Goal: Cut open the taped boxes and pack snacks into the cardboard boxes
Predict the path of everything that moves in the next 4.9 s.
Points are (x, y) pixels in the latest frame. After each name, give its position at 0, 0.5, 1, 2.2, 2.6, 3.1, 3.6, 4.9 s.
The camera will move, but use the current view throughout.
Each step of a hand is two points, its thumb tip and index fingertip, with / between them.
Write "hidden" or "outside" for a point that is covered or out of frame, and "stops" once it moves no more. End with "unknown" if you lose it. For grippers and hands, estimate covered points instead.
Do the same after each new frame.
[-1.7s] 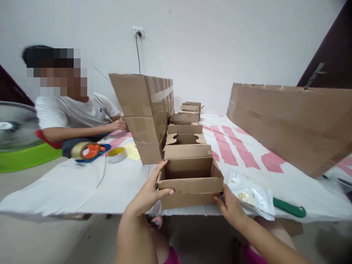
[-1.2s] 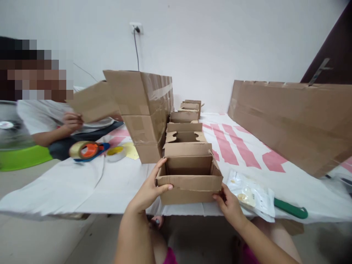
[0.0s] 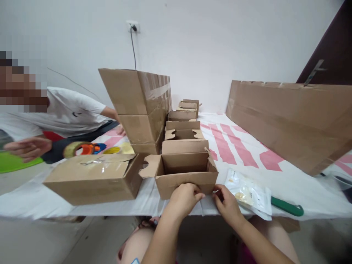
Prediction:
empty brown cardboard box: (186, 172) (179, 159) stops
white Super Meal snack pouch: (248, 193) (248, 193) (244, 191) (230, 171) (234, 167) (233, 185) (191, 191) (184, 179)
left hand: (203, 196)/(203, 196) (191, 175)/(190, 179) (206, 194)/(203, 184) (217, 175)/(212, 169) (217, 174)/(216, 166) (221, 192)/(213, 186) (177, 196)/(176, 195) (172, 185)/(166, 176)
right hand: (215, 194)/(213, 189) (214, 196)/(212, 194) (242, 209)/(243, 192) (249, 180)/(248, 169) (250, 175)/(250, 166) (245, 194)/(246, 186) (214, 191)/(214, 188) (199, 202)/(197, 194)

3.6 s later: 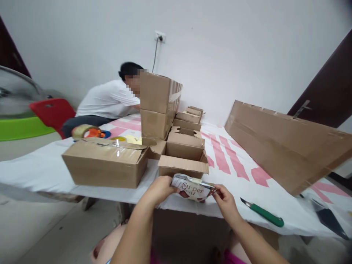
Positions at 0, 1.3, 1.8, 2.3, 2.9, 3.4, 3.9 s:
white Super Meal snack pouch: (192, 188) (185, 177) (187, 174) stops
left hand: (178, 191)/(177, 190) (173, 180)/(168, 172) (175, 176)/(170, 172) (179, 176)/(168, 170) stops
right hand: (212, 192)/(211, 190) (195, 201)/(194, 193) (195, 199)/(196, 186) (238, 234)/(233, 230) outside unknown

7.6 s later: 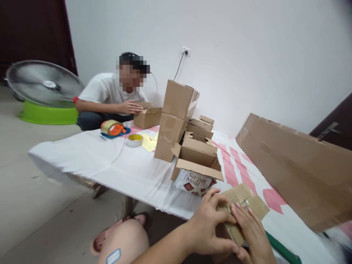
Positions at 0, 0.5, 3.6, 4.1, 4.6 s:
green utility knife: (282, 249) (282, 249) (282, 249) (273, 238) (251, 195)
left hand: (243, 262)/(238, 223) (234, 250)/(239, 225) (218, 216)/(221, 206) (218, 211)/(221, 204) (218, 214)/(220, 206)
right hand: (233, 252)/(232, 211) (239, 246)/(237, 211) (299, 232)/(288, 216) (273, 239)/(266, 230) (259, 199)/(248, 190)

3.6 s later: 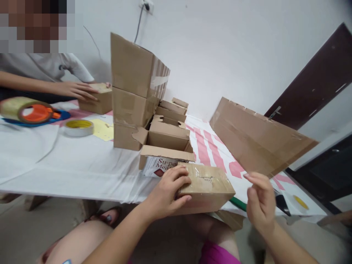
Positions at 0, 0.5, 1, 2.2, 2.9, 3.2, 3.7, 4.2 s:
green utility knife: (239, 203) (233, 198) (217, 170) (221, 176) (238, 180) (239, 183) (235, 194) hidden
left hand: (187, 195)/(190, 185) (187, 190)/(190, 183) (188, 193)/(189, 185) (188, 191)/(189, 185) (187, 191)/(188, 182) (189, 187)/(186, 174) (188, 187)/(189, 175) (188, 188)/(189, 177)
right hand: (249, 191)/(243, 181) (233, 199)/(229, 194) (223, 172)/(215, 167) (224, 176)/(219, 173) (243, 183)/(237, 179) (241, 185)/(238, 181) (231, 187)/(230, 185) (206, 174)/(206, 168)

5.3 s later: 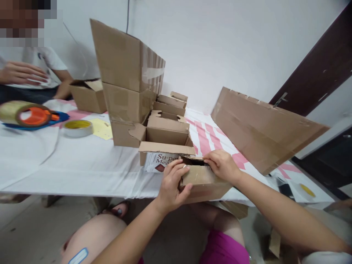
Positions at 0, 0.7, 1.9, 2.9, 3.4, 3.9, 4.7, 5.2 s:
taped brown cardboard box: (203, 180) (208, 179) (208, 179) (210, 183) (211, 183) stops
left hand: (189, 183)/(190, 170) (189, 186)/(192, 172) (190, 184)/(192, 171) (188, 184)/(195, 177) (188, 183)/(195, 177) (187, 183)/(194, 175) (188, 180)/(195, 169) (196, 197)/(200, 183)
right hand: (205, 159)/(203, 161) (207, 154)/(204, 156) (213, 151)/(211, 152) (220, 171)/(220, 175) (222, 168)/(223, 172) (246, 167)/(244, 168) outside unknown

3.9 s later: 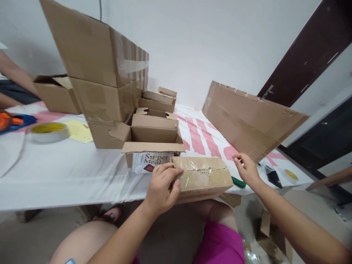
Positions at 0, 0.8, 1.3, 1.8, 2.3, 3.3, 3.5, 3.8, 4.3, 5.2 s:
taped brown cardboard box: (201, 178) (202, 179) (201, 180) (203, 183) (201, 185) (202, 189) (202, 190) (202, 187) (204, 186) (188, 190)
blue snack bag: hidden hidden (198, 175) (198, 175) (198, 175) (196, 179) (196, 181) (196, 185) (201, 168) (231, 166)
left hand: (177, 181)/(183, 172) (178, 177)/(184, 166) (185, 194)/(187, 181) (193, 199)/(190, 204) (197, 202)/(197, 206) (197, 207)/(197, 213) (195, 206)/(197, 189) (189, 204)/(188, 167) (186, 203)/(171, 153) (166, 197)/(155, 150)
right hand: (235, 159)/(234, 161) (223, 263)/outside unknown

